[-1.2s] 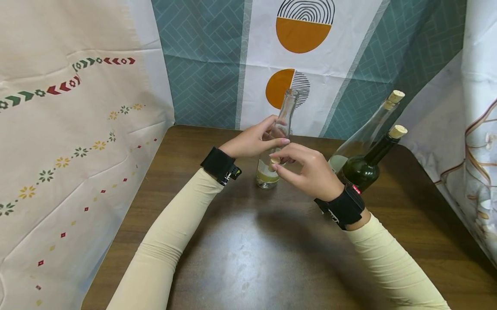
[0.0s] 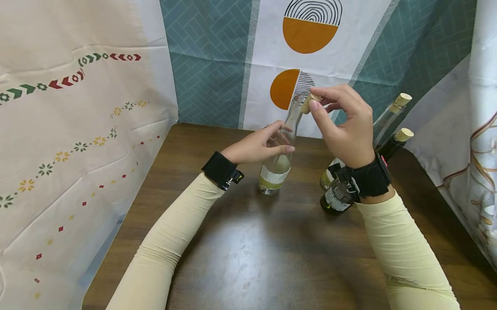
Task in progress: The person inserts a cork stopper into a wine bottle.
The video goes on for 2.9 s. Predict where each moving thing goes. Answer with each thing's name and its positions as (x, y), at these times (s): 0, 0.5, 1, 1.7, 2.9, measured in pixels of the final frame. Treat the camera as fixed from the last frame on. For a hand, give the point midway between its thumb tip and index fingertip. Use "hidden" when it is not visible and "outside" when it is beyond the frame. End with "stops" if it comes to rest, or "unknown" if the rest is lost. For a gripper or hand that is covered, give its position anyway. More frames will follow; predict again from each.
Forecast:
cork stopper: (309, 103) (305, 93) (302, 95) (303, 94) (310, 92)
left hand: (291, 141) (290, 143) (288, 146) (277, 156) (274, 155)
right hand: (310, 98) (307, 86) (301, 91) (296, 98) (296, 109)

